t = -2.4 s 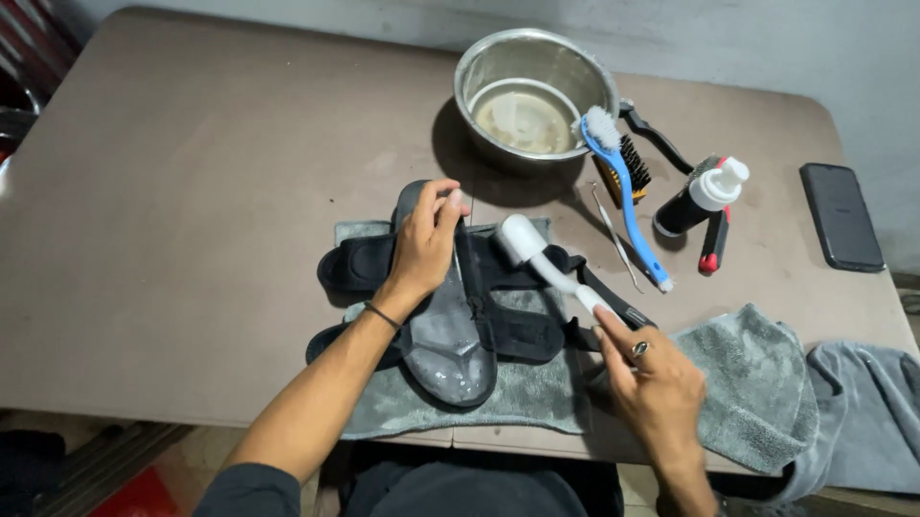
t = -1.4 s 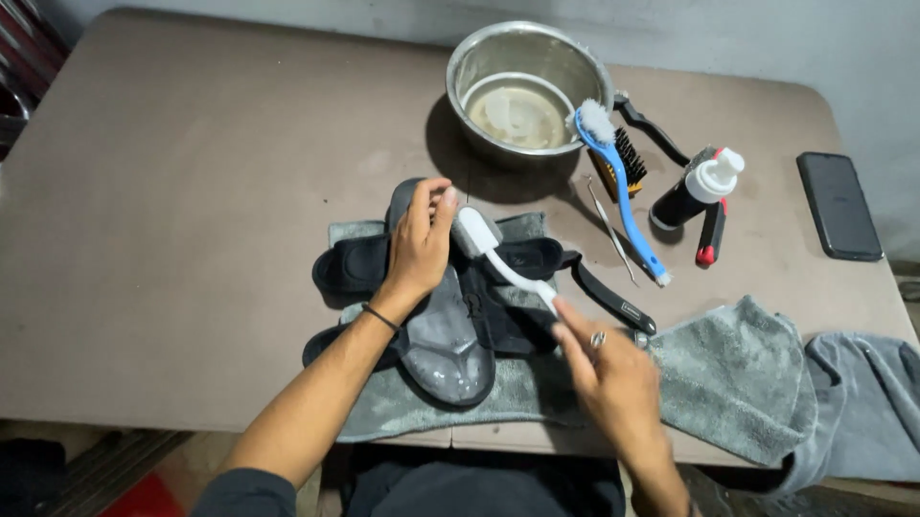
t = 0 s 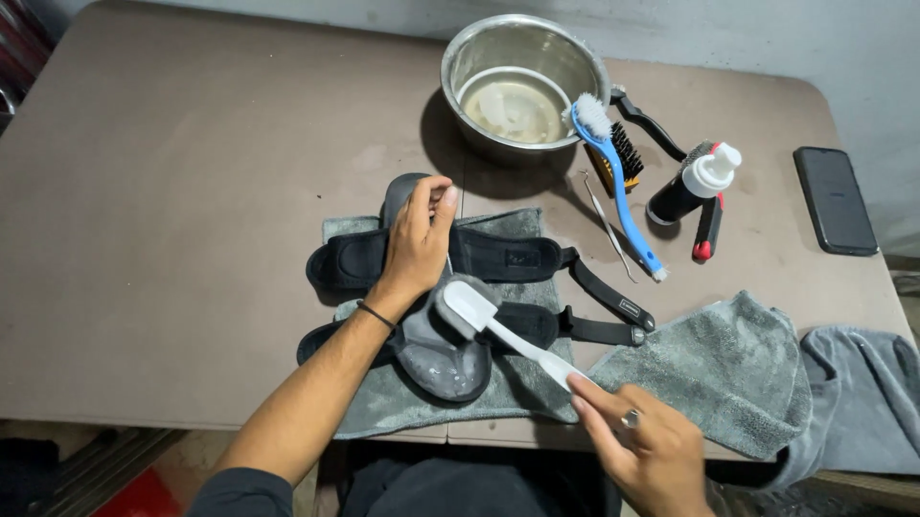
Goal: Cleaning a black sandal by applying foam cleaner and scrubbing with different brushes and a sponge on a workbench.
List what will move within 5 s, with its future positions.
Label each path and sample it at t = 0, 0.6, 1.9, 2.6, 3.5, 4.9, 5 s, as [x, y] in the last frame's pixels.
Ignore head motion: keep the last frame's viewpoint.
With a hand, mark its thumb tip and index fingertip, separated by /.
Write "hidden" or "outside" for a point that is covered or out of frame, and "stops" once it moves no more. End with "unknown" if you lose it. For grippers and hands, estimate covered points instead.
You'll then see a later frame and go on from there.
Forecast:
white long-handled sponge brush: [538, 355] [581, 398] [561, 318] [468, 349] [682, 302] [639, 299] [639, 299]
left hand: [450, 196]/[450, 186] [446, 190]/[450, 187] [431, 181]/[445, 188] [384, 198]/[385, 203] [539, 344]/[537, 272] [384, 303]/[357, 318] [387, 298]/[358, 304]
right hand: [578, 406]/[575, 376] [646, 457]/[626, 410] [592, 367]/[588, 335] [513, 407]/[499, 365] [675, 360]/[664, 343] [647, 347]/[656, 333] [647, 347]/[656, 331]

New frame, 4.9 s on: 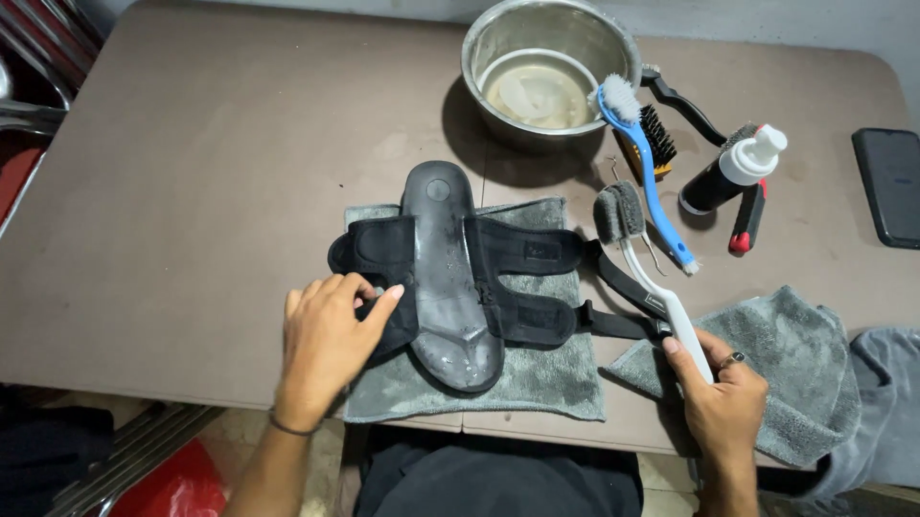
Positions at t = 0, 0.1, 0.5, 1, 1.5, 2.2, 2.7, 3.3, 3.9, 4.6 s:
black strapped sandal: [447, 276] [448, 278] [447, 275] [443, 253] [431, 257] [408, 266] [413, 271] [366, 268] [370, 292] [405, 290]
white long-handled sponge brush: [663, 294] [663, 295] [663, 296] [657, 298] [665, 293] [662, 290] [678, 305] stops
gray microfiber cloth: [517, 362] [517, 362] [517, 362] [517, 362] [517, 362] [517, 362] [517, 362] [531, 329] [515, 330] [515, 330]
gray microfiber cloth: [776, 371] [776, 371] [776, 371] [776, 371] [776, 371] [776, 371] [776, 371] [763, 372] [747, 359] [761, 347]
left hand: [398, 294]/[373, 308] [401, 289]/[374, 294] [399, 255]/[378, 298] [375, 228]/[337, 283] [349, 235]/[317, 286] [337, 237]/[307, 283] [325, 247]/[341, 259] [248, 257]/[271, 265] [274, 260]/[265, 309] [341, 261]/[317, 306]
right hand: [672, 345]/[683, 331] [671, 345]/[683, 329] [672, 347]/[682, 329] [672, 347]/[682, 327] [675, 342]/[686, 323] [688, 325]/[684, 318] [568, 298]/[565, 248] [550, 345]/[562, 276] [576, 370]/[588, 278] [695, 405]/[695, 406]

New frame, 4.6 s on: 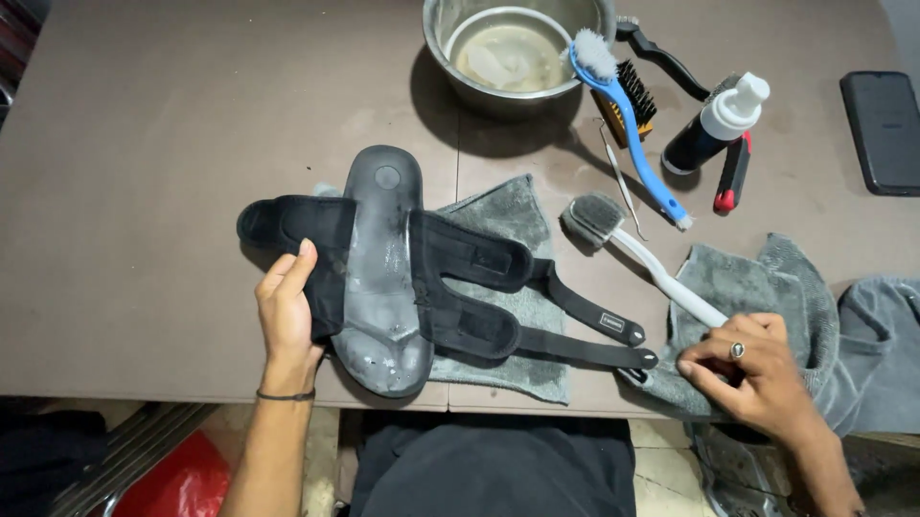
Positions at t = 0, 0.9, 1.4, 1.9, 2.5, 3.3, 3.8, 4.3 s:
black strapped sandal: [381, 270] [382, 270] [374, 258] [426, 302] [424, 302] [403, 257] [411, 254] [415, 257]
gray microfiber cloth: [510, 302] [510, 302] [510, 302] [510, 302] [510, 302] [499, 271] [508, 273] [511, 275]
gray microfiber cloth: [747, 304] [763, 315] stops
left hand: [311, 244]/[289, 293] [309, 237]/[303, 269] [278, 236]/[289, 261] [356, 283]/[351, 303] [358, 276]/[343, 314] [369, 188]/[359, 189] [383, 183]/[380, 185] [403, 197]/[389, 193]
right hand: [683, 366]/[683, 367] [546, 340]/[542, 325] [512, 278]/[524, 272] [578, 284]/[584, 281] [588, 373]/[608, 380] [554, 243]/[573, 239] [541, 233]/[547, 225] [538, 211]/[551, 201]

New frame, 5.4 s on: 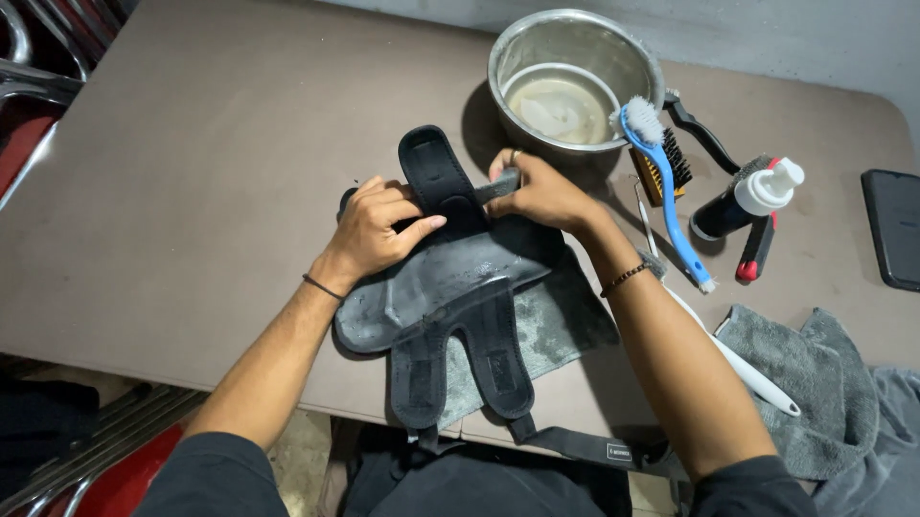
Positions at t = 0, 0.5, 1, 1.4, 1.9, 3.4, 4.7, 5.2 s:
gray microfiber cloth: [529, 309] [531, 308] [536, 309] [533, 317] [556, 292] [543, 338] [536, 310] [536, 306]
foam cleaner pump bottle: [743, 201] [743, 201] [745, 197] [542, 253] [451, 296] [492, 279] [556, 260] [818, 234]
left hand: [438, 221]/[418, 225] [441, 206]/[406, 225] [426, 192]/[426, 205] [411, 193]/[399, 204] [414, 199]/[405, 196] [413, 198]/[406, 199] [413, 198]/[405, 202] [441, 219]/[421, 222]
right hand: [487, 214]/[490, 185] [683, 164]/[685, 152] [716, 196]/[802, 144] [525, 284]/[526, 214] [454, 322]/[412, 274] [490, 309]/[447, 255] [530, 293]/[523, 214] [788, 225]/[868, 187]

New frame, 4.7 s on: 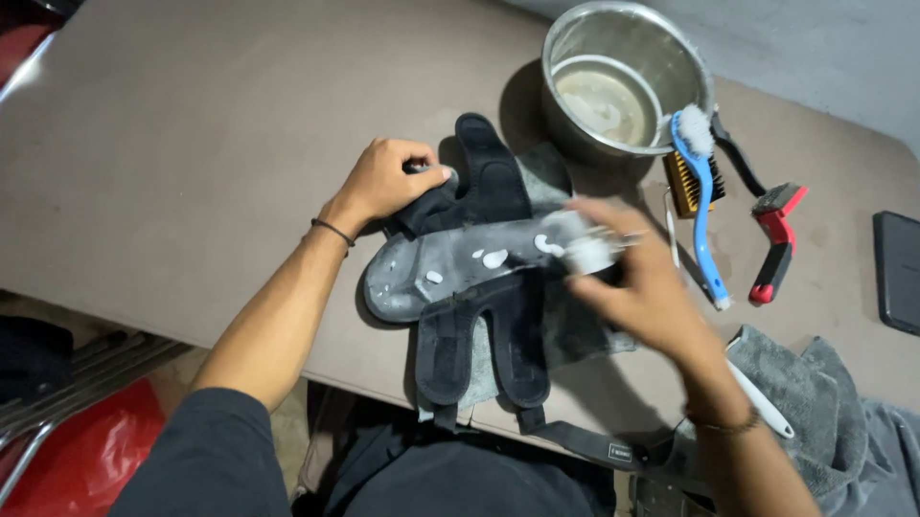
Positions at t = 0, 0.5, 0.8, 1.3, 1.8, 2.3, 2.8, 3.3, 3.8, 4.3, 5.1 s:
foam cleaner pump bottle: [592, 258] [839, 268] [836, 272] [787, 247] stops
wooden brush with black bristles: [694, 181] [694, 181] [694, 181] [694, 181] [694, 181] [716, 157] [716, 144] [609, 66] [597, 68] [621, 39] [545, 245]
left hand: [448, 175]/[437, 177] [475, 200]/[451, 200] [477, 199]/[444, 206] [459, 163]/[443, 180] [463, 184]/[446, 182] [479, 196]/[459, 200] [489, 187]/[435, 177] [451, 171]/[431, 185] [448, 173]/[418, 188] [449, 175]/[426, 188] [457, 184]/[445, 192]
right hand: [567, 289]/[573, 208] [812, 255]/[901, 230] [811, 258]/[906, 237] [759, 242]/[825, 220] [752, 180]/[756, 143] [701, 184]/[718, 155] [705, 148]/[780, 97] [613, 58]/[624, 73] [590, 45]/[613, 61] [618, 54]/[627, 24] [543, 264]/[531, 221]

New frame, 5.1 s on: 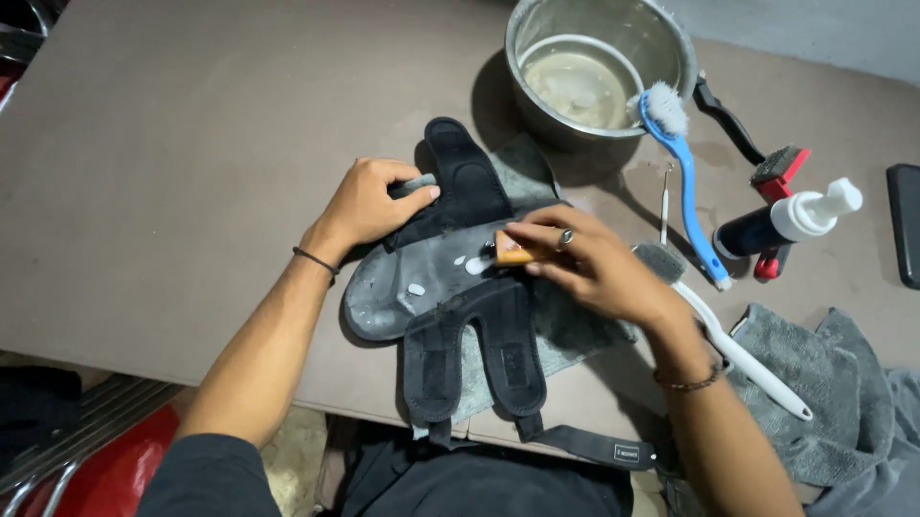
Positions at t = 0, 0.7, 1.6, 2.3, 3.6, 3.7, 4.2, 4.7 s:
wooden brush with black bristles: [525, 250] [541, 258] [585, 226] [511, 243] [565, 196] [545, 195] [536, 239] [552, 242]
right hand: [526, 270]/[507, 227] [547, 278]/[529, 233] [592, 247]/[581, 201] [512, 258]/[499, 227] [570, 232]/[567, 186] [550, 237]/[546, 192] [550, 275]/[531, 228] [561, 267]/[549, 223]

